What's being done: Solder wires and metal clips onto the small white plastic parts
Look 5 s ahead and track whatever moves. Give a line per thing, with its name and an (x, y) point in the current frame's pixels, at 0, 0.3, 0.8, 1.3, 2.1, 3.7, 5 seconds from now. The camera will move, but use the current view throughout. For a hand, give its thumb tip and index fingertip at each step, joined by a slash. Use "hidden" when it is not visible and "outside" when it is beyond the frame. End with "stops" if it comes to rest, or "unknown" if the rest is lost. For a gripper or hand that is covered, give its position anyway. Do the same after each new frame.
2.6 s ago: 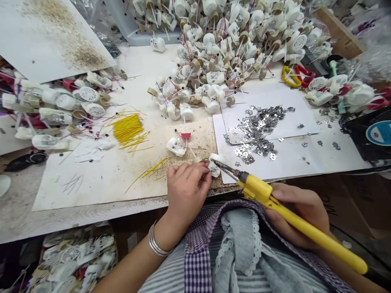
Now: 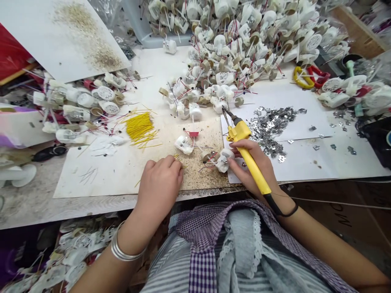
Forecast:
yellow soldering iron: (246, 153) (247, 151) (245, 157) (244, 173) (283, 198) (285, 151) (295, 203)
white plastic part with tan disc: (224, 160) (223, 157) (219, 160) (218, 161) (215, 159) (216, 151) (213, 151)
left hand: (179, 168)/(178, 173) (188, 171)/(190, 170) (212, 169)/(212, 169) (216, 169)/(216, 168) (210, 166)/(208, 170) (215, 160)/(211, 166) (229, 170)/(226, 172)
right hand: (230, 161)/(233, 147) (230, 157)/(234, 143) (230, 163)/(232, 151) (231, 176)/(231, 169) (273, 202)/(282, 186) (271, 156)/(269, 150) (285, 208)/(289, 197)

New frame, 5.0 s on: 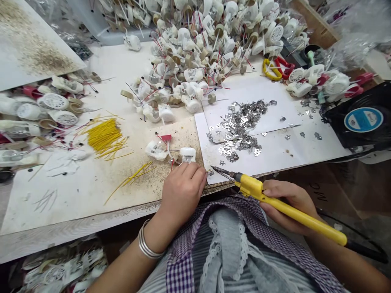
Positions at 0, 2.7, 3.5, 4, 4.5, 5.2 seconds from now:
yellow soldering iron: (269, 199) (234, 153) (226, 152) (253, 167) (267, 198) (263, 202)
white plastic part with red disc: (157, 150) (157, 150) (148, 152) (166, 153) (170, 153) (171, 153)
left hand: (206, 174)/(204, 175) (73, 207)/(74, 205) (135, 129)/(138, 131) (198, 168)/(202, 167) (206, 169)/(203, 173) (204, 168)/(201, 172)
right hand: (261, 205)/(262, 195) (224, 160)/(223, 152) (221, 156)/(213, 150) (240, 171)/(238, 167) (260, 201)/(264, 193) (257, 204)/(253, 197)

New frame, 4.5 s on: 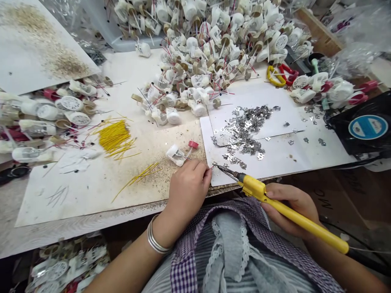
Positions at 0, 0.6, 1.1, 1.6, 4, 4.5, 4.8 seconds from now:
yellow soldering iron: (270, 201) (267, 205) (239, 175) (217, 152) (260, 207) (267, 189) (233, 165)
white plastic part with red disc: (177, 154) (177, 154) (174, 152) (197, 160) (205, 164) stops
left hand: (210, 170)/(207, 174) (208, 169)/(206, 174) (209, 162)/(207, 165) (193, 183)/(196, 185) (198, 173)/(199, 176) stops
right hand: (263, 204)/(267, 196) (260, 207)/(257, 200) unknown

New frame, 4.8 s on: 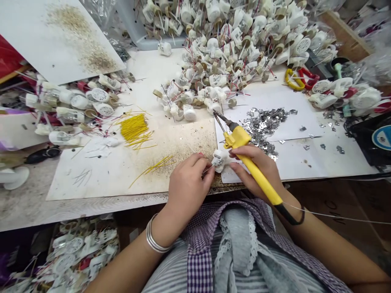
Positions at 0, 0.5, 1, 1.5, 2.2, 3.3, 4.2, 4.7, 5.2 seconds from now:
yellow soldering iron: (248, 161) (241, 148) (229, 146) (225, 172) (258, 192) (286, 179) (266, 151) (266, 164) (285, 197)
white plastic part with red disc: (221, 160) (217, 157) (209, 154) (201, 155) (205, 156) (206, 157) (207, 150) stops
left hand: (212, 168)/(211, 168) (170, 166)/(170, 168) (205, 168)/(207, 165) (206, 165)/(205, 166) (200, 163)/(198, 168) (200, 164)/(200, 169) (198, 172)/(194, 169) (212, 170)/(215, 167) (224, 164)/(221, 166)
right hand: (232, 166)/(233, 154) (225, 154)/(228, 139) (214, 154)/(216, 138) (218, 175)/(212, 169) (253, 197)/(256, 185) (273, 182)/(285, 167) (259, 156)/(251, 150) (254, 169)/(250, 163) (278, 201)/(280, 191)

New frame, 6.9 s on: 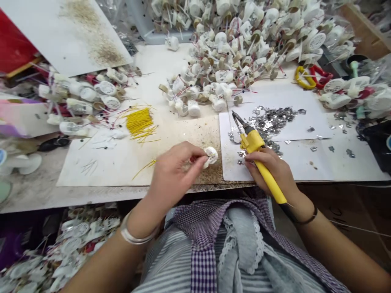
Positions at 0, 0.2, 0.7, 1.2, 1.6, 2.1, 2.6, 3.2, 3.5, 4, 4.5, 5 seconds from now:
yellow soldering iron: (259, 160) (249, 155) (253, 154) (235, 163) (256, 163) (264, 165) (284, 179) (280, 200) (279, 204) (288, 195) (253, 156) (229, 135)
white plastic part with red disc: (210, 156) (150, 174) hidden hidden hidden hidden hidden hidden hidden hidden hidden hidden
white plastic part with tan disc: (181, 108) (181, 108) (181, 108) (181, 108) (180, 106) (181, 112) (186, 138) (197, 140) (199, 139) (199, 139) (203, 152) (206, 142)
small metal clip: hidden hidden hidden hidden hidden hidden hidden (229, 161) (229, 161) (229, 161) (216, 177) (210, 177)
left hand: (203, 158)/(203, 161) (135, 178)/(142, 179) (82, 226)/(81, 241) (85, 160)/(86, 156) (174, 93)/(175, 94) (177, 115)/(173, 115) (209, 162)/(211, 162) (221, 162)/(221, 166) (223, 162)/(222, 166) (222, 162)/(221, 166) (203, 174)/(204, 179) (197, 176)/(203, 175)
right hand: (248, 164)/(246, 158) (243, 161)/(238, 153) (244, 156)/(241, 151) (234, 167)/(223, 162) (246, 165)/(243, 160) (251, 167)/(252, 161) (273, 179)/(269, 177) (273, 203)/(275, 191) (270, 207)/(270, 203) (278, 197)/(281, 182) (240, 163)/(239, 154) (213, 146)/(215, 131)

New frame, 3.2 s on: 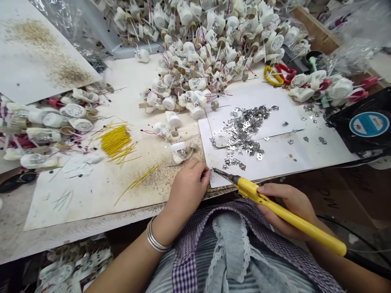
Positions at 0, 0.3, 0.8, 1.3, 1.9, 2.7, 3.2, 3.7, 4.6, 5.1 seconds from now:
yellow soldering iron: (266, 202) (266, 207) (271, 198) (233, 163) (206, 146) (228, 189) (245, 222) (255, 194) (219, 158) (219, 163)
white plastic part with tan disc: (180, 152) (182, 151) (182, 151) (186, 165) (186, 156) (197, 173) (199, 171) (198, 172) (202, 164) (197, 163)
small metal clip: (213, 169) (213, 169) (213, 169) (201, 190) (193, 193) hidden hidden hidden hidden hidden
left hand: (207, 171)/(208, 175) (209, 171)/(209, 175) (208, 171)/(208, 175) (189, 188)/(190, 194) (182, 193)/(187, 191) (189, 176)/(191, 180) (190, 178)/(190, 184) (191, 178)/(191, 184) (149, 174)/(151, 175) (190, 175)/(194, 176)
right hand: (261, 206)/(260, 194) (259, 210)/(257, 208) (264, 199)/(262, 187) (223, 171)/(219, 163) (194, 159)/(192, 144) unknown

